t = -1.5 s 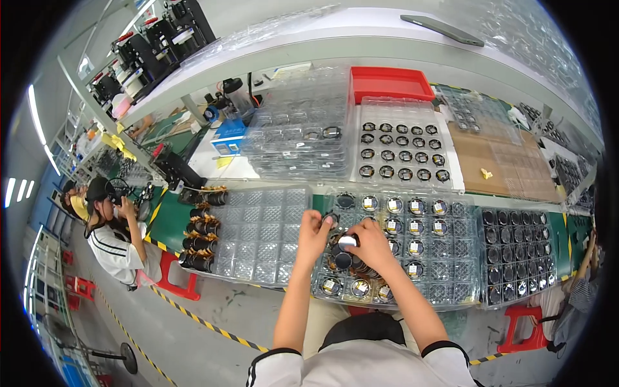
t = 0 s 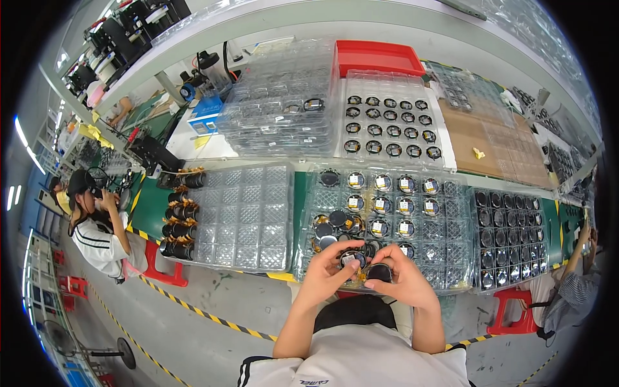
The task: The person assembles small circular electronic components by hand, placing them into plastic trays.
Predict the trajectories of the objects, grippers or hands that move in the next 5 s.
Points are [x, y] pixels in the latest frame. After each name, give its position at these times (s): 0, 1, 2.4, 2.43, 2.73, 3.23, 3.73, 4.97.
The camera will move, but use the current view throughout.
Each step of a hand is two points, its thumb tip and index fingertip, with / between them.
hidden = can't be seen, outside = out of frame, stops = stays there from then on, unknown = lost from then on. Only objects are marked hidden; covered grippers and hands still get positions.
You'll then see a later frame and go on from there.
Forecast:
round watch case with circuitry: [350, 259] [350, 261] [350, 262] [350, 261] [350, 260] [359, 263] [361, 263] [364, 254]
round black display disc: [379, 274] [380, 274] [381, 273] [381, 273] [378, 275] [383, 281] [375, 285] [364, 258]
right hand: [368, 285]/[376, 262] [370, 285]/[377, 263] [370, 287]/[375, 265] [370, 288]/[375, 265] [370, 281]/[373, 265] [378, 283]/[380, 269] [376, 290]/[374, 280] [376, 263]/[379, 252]

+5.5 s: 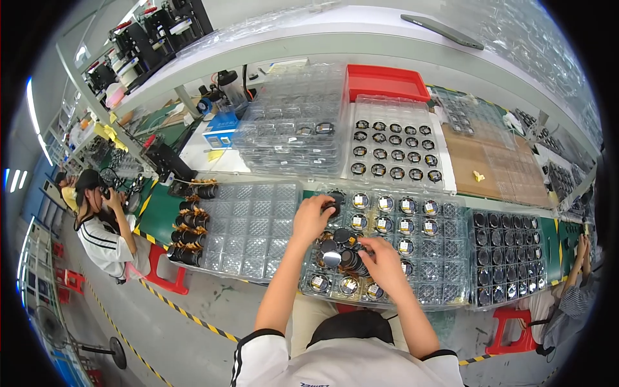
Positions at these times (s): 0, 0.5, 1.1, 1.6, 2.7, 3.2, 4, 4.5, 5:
round watch case with circuitry: hidden hidden [327, 236] [356, 268] [359, 266] [357, 268] [354, 270] [356, 271] [359, 273]
round black display disc: hidden [349, 240] [377, 254] [387, 272] [384, 278] [382, 279] [380, 282] [376, 289] [375, 288]
left hand: [332, 211]/[329, 200] [332, 221]/[326, 214] [334, 237]/[325, 228] [359, 270]/[355, 251] [365, 272]/[360, 253] [363, 273]/[358, 254] [360, 273]/[355, 260] [356, 272]/[358, 257] [357, 275]/[363, 261]
right hand: [363, 252]/[363, 240] [354, 244]/[351, 232] [377, 258]/[383, 246] [373, 276]/[391, 265] [369, 281]/[390, 270] [369, 281]/[389, 273] [366, 285]/[386, 274] [376, 291]/[378, 276] [371, 292]/[370, 284]

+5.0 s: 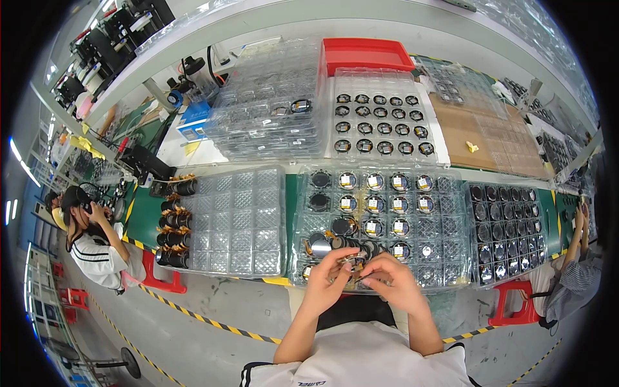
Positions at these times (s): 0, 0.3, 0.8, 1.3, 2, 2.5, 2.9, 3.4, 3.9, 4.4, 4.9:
round watch case with circuitry: [350, 263] [358, 264] [359, 262] [355, 264] [313, 223] stops
round black display disc: [368, 278] [359, 268] [359, 265] [355, 268] [313, 223] stops
round watch case with circuitry: hidden hidden hidden hidden hidden hidden [312, 252] [319, 247] [331, 261] stops
round black display disc: hidden hidden hidden hidden hidden [339, 250] [363, 252] [371, 256] [364, 266] [362, 270] [360, 271]
left hand: [349, 264]/[353, 248] [357, 268]/[358, 250] [356, 267]/[358, 249] [355, 266]/[357, 251] [317, 219]/[314, 213] [312, 237]/[307, 231] [317, 251]/[305, 242] [319, 253]/[315, 236] [339, 263]/[332, 243] [338, 262]/[326, 247] [338, 261]/[325, 247]
right hand: [365, 281]/[363, 272] [368, 275]/[371, 266] [369, 267]/[375, 255] [366, 269]/[370, 255] [322, 248]/[320, 232] [340, 248]/[343, 239] [363, 249]/[363, 237] [365, 262]/[370, 250] [359, 270]/[365, 259] [356, 271]/[362, 262] [356, 273]/[362, 263]

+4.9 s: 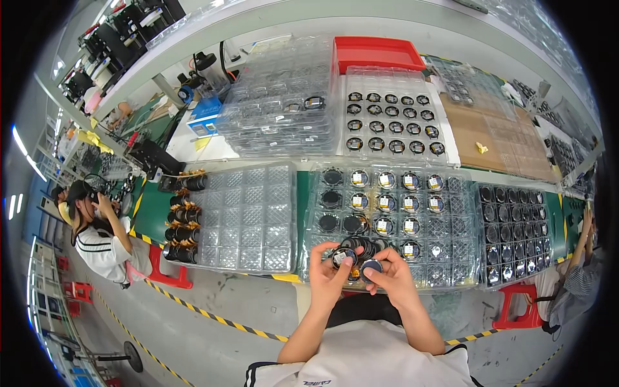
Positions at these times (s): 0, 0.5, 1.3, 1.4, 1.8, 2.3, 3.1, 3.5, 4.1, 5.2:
round watch case with circuitry: [343, 257] [345, 260] [343, 261] [344, 262] [353, 260] [361, 263] [365, 263] stops
round black display disc: [371, 269] [372, 270] [374, 273] [374, 274] [373, 282] [373, 280] [365, 265] stops
left hand: [349, 259]/[337, 244] [352, 257]/[336, 245] [352, 259]/[335, 247] [352, 260]/[337, 248] [352, 261]/[348, 248] [358, 266]/[359, 253] [363, 267]/[361, 249] [360, 264]/[358, 250] [362, 270]/[359, 252] [364, 269]/[361, 255]

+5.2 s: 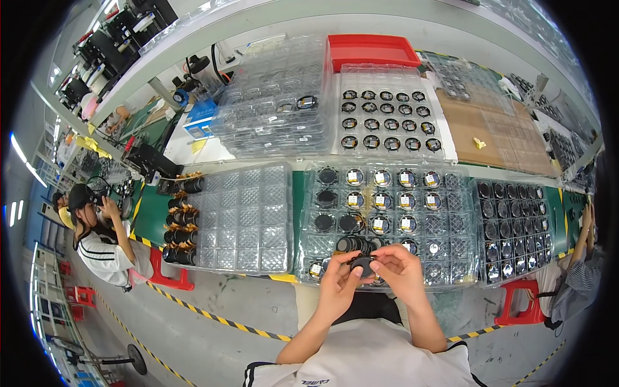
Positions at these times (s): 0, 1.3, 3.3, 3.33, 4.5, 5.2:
round watch case with circuitry: [363, 265] [321, 247] stops
round black display disc: [363, 267] [321, 247] stops
round watch case with circuitry: [317, 270] [317, 270] [337, 274] [337, 274] [335, 277] [349, 272]
round black display disc: hidden hidden [366, 286] [366, 286] [357, 296] [362, 284]
left hand: [361, 269]/[358, 254] [319, 260]/[308, 256] [346, 275]/[343, 257] [346, 275]/[343, 258] [343, 276]/[340, 265] [349, 276]/[349, 259]
right hand: [373, 266]/[375, 255] [342, 267]/[338, 256] [366, 286]/[370, 268] [366, 286]/[370, 269] [359, 297]/[356, 280] [362, 286]/[364, 277]

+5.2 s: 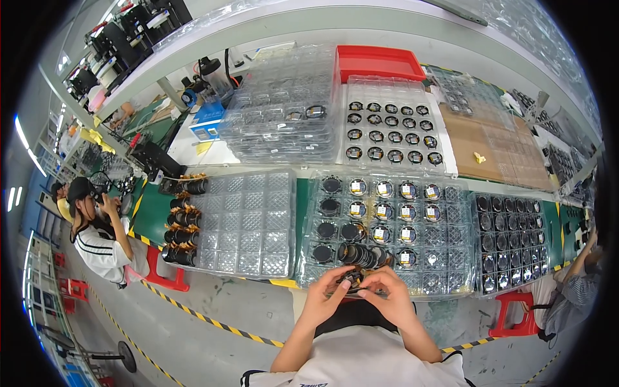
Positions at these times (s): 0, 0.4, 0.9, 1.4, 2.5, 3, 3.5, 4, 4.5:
round watch case with circuitry: [350, 279] [354, 278] [353, 279] [344, 279] [319, 278] hidden hidden hidden [319, 276]
round black display disc: [362, 291] [355, 281] [353, 281] [344, 280] [319, 278] hidden hidden hidden [319, 276]
round black display disc: hidden hidden hidden hidden hidden hidden [392, 260] [399, 257] [374, 292]
left hand: [349, 283]/[350, 267] [357, 288]/[356, 266] [355, 286]/[356, 268] [341, 280]/[340, 268] [319, 277]/[315, 270] [351, 281]/[341, 272] [344, 285]/[334, 278] [346, 280]/[339, 268] [354, 282]/[351, 262]
right hand: [362, 293]/[364, 284] [366, 284]/[369, 278] [364, 285]/[366, 271] [366, 284]/[367, 270] [389, 274]/[388, 251] [385, 272]/[387, 251] [386, 267]/[392, 251] [395, 256]/[397, 246] [372, 287]/[376, 276]

